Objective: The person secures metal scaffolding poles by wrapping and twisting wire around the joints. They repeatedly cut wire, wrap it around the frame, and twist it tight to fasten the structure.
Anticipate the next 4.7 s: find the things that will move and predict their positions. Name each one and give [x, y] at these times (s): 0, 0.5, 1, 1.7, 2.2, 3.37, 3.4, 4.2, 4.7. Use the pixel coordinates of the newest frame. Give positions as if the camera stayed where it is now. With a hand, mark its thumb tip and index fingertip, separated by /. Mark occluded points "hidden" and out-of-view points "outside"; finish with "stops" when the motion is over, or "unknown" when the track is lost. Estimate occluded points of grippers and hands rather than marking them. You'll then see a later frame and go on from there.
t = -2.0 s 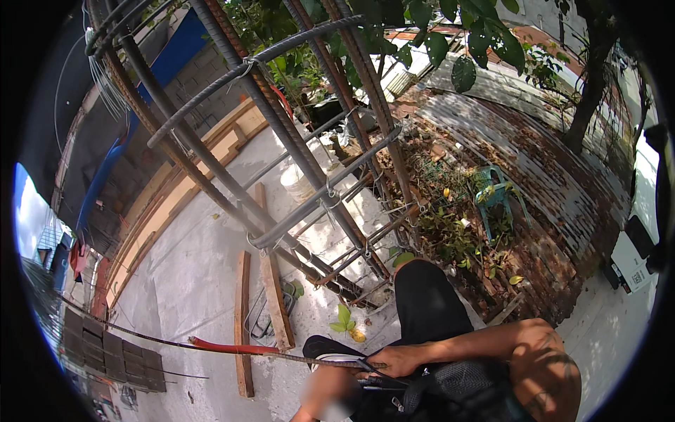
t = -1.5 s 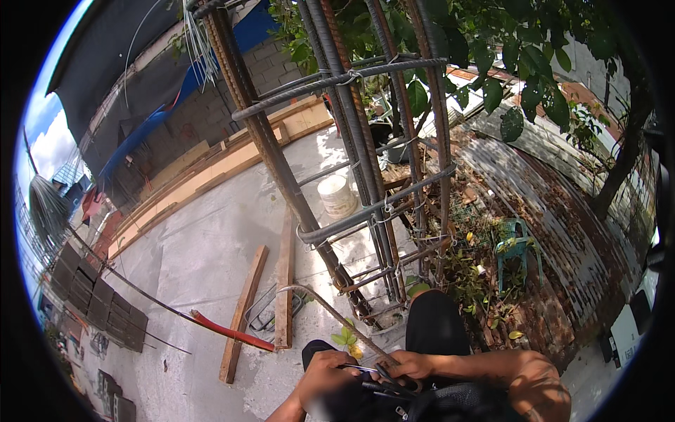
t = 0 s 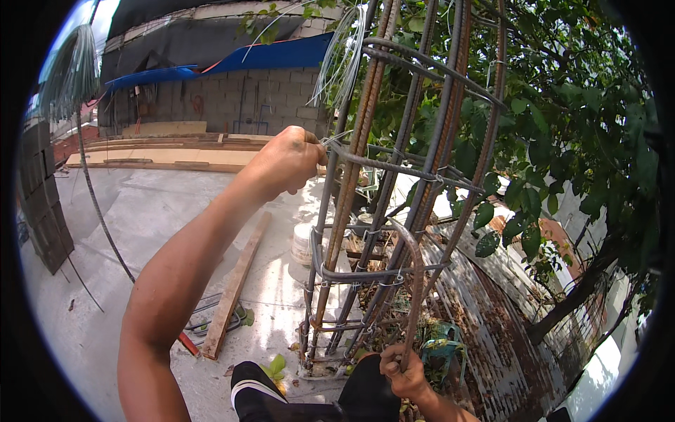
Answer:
hooked rebar tying tool: [418, 285] [413, 265] [406, 266] [396, 268] [411, 247] [407, 261] [408, 263] [413, 275] [449, 259]
folded tie wire: [333, 139] [337, 140] [335, 140] [325, 144] [353, 154] [333, 146] [333, 145] [355, 170] [361, 172]
left hand: [323, 148]/[321, 166] [327, 134]/[328, 149] [323, 134]/[328, 148] [314, 161]/[310, 174] [332, 146]/[321, 153] [314, 132]/[304, 144] [315, 132]/[304, 145] [372, 189]/[381, 203] [369, 183]/[388, 183]
right hand: [386, 362]/[383, 354] [390, 343]/[381, 349] [384, 338]/[376, 344] [377, 336]/[375, 337] [390, 328]/[387, 330] [404, 338]/[389, 350] [409, 339]/[391, 354] [437, 328]/[422, 350] [453, 340]/[469, 354]

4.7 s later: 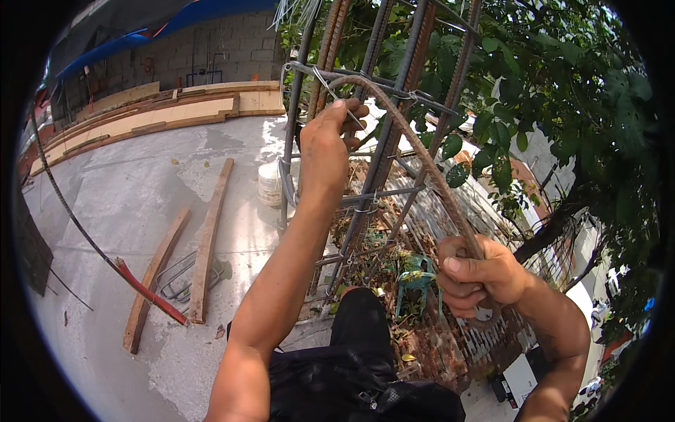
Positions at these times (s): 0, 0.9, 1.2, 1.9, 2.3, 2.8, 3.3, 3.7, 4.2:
hooked rebar tying tool: [433, 173] [299, 212] [235, 197] [247, 210] [230, 267] [287, 274] [311, 285] [240, 258] [286, 192]
folded tie wire: [329, 90] [298, 97] [289, 86] [300, 95] hidden hidden hidden hidden [285, 83]
left hand: [340, 99]/[358, 100] [333, 109]/[343, 112] [295, 91]/[347, 106] [337, 91]/[323, 111] [348, 116]/[334, 116] [353, 114]/[341, 108] [356, 107]/[347, 102] [321, 118]/[310, 111] [324, 91]/[317, 111]
right hand: [448, 261]/[465, 277] [321, 335]/[311, 378] [219, 300]/[221, 352] [237, 303]/[252, 339] [240, 282]/[246, 321] [297, 304]/[307, 329] [362, 322]/[342, 331] [268, 309]/[236, 308] [240, 272]/[249, 270]

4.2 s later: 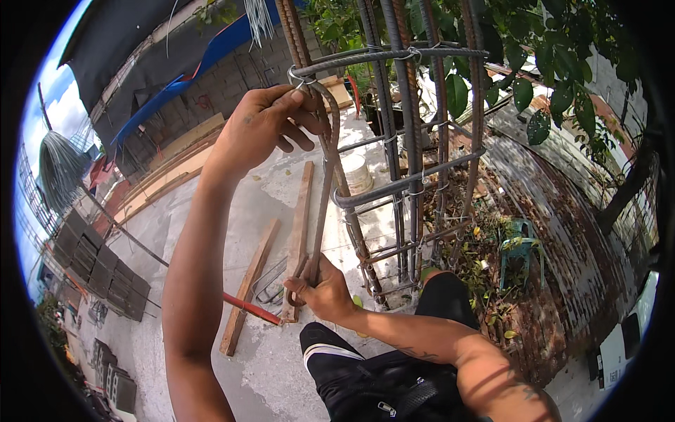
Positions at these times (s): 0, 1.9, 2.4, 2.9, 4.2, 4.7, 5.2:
hooked rebar tying tool: [325, 192] hidden [350, 170] hidden [397, 146] [452, 110] [508, 95]
folded tie wire: [306, 84] hidden [344, 87] hidden [303, 92] hidden hidden
left hand: [305, 87]/[315, 107] [289, 94]/[301, 82] [385, 324]/[398, 319] [348, 216]/[349, 206] [279, 88]/[315, 95] [286, 93]/[299, 93] unknown
right hand: [287, 278]/[301, 274] [101, 133]/[109, 121] [301, 262]/[296, 255] [318, 270]/[312, 263] [408, 243]/[427, 248] [518, 183]/[517, 171] [568, 179]/[563, 162]

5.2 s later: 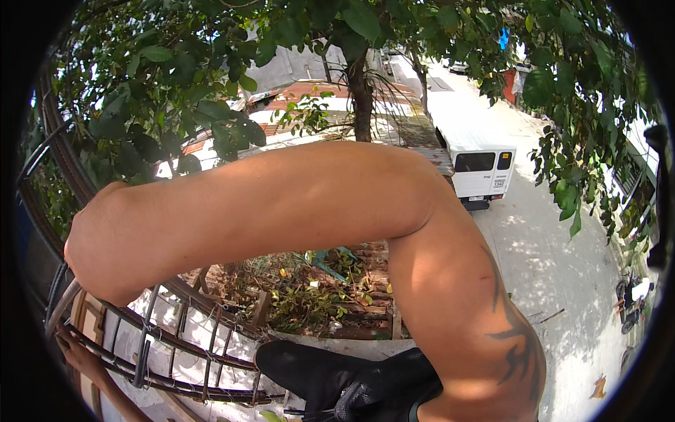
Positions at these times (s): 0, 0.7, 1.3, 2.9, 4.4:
hooked rebar tying tool: [64, 302] [83, 203] [92, 268] [108, 332] outside
right hand: [145, 277]/[141, 264] [131, 338]/[146, 342] [107, 353]/[116, 354] [99, 343]/[111, 350] outside

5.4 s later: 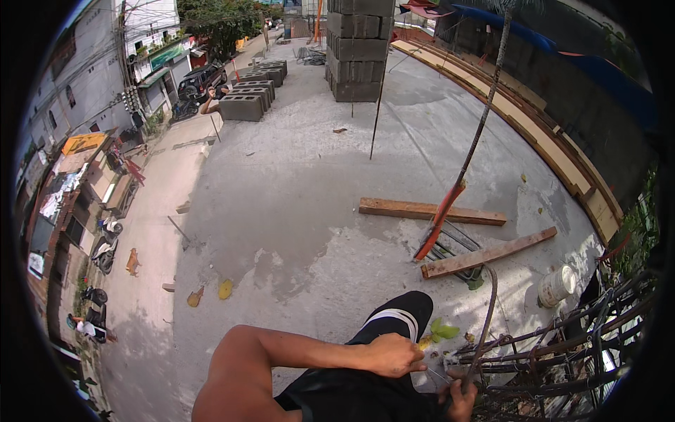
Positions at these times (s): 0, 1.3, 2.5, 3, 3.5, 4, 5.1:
hooked rebar tying tool: [485, 329] [448, 324] [463, 346] [412, 337] [464, 318] [484, 332] hidden
folded tie wire: [438, 375] [412, 372] [418, 337] [389, 389] [423, 369] [433, 381] hidden
left hand: [423, 370]/[409, 361] [410, 358]/[400, 366] [405, 330]/[399, 326] [389, 383]/[373, 387] [414, 371]/[402, 360] [428, 370]/[412, 371] unknown
right hand: [452, 380]/[450, 378] [423, 386]/[407, 384] [436, 352]/[422, 352] [407, 393]/[411, 385] [433, 367]/[432, 365] [430, 400]/[421, 392] outside

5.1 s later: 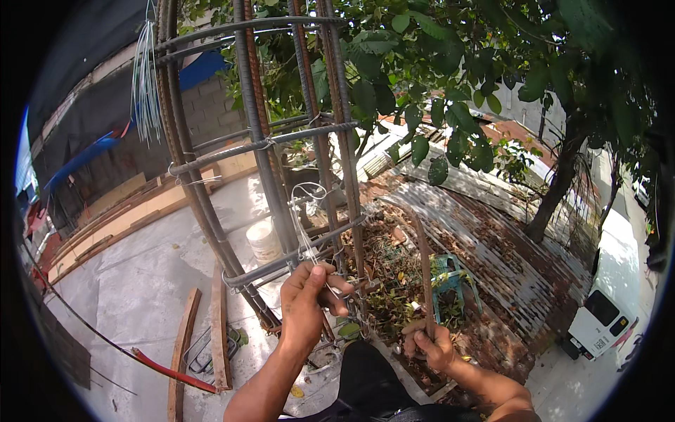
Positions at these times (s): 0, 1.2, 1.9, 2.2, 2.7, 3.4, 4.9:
hooked rebar tying tool: [426, 272] [435, 174] [377, 165] [324, 37] [307, 67] [308, 58] [542, 356]
folded tie wire: [304, 227] [325, 147] hidden hidden hidden hidden hidden
left hand: [317, 272]/[330, 277] [332, 163]/[343, 169] [322, 198]/[330, 202] [318, 216]/[329, 214] [319, 202]/[325, 210] [331, 205]/[342, 214] [321, 176]/[332, 189]
right hand: [414, 335]/[405, 332] [446, 222]/[430, 244] [466, 196]/[453, 224] outside/[356, 14] [304, 9]/[323, 67] outside/[371, 44] [560, 376]/[561, 376]

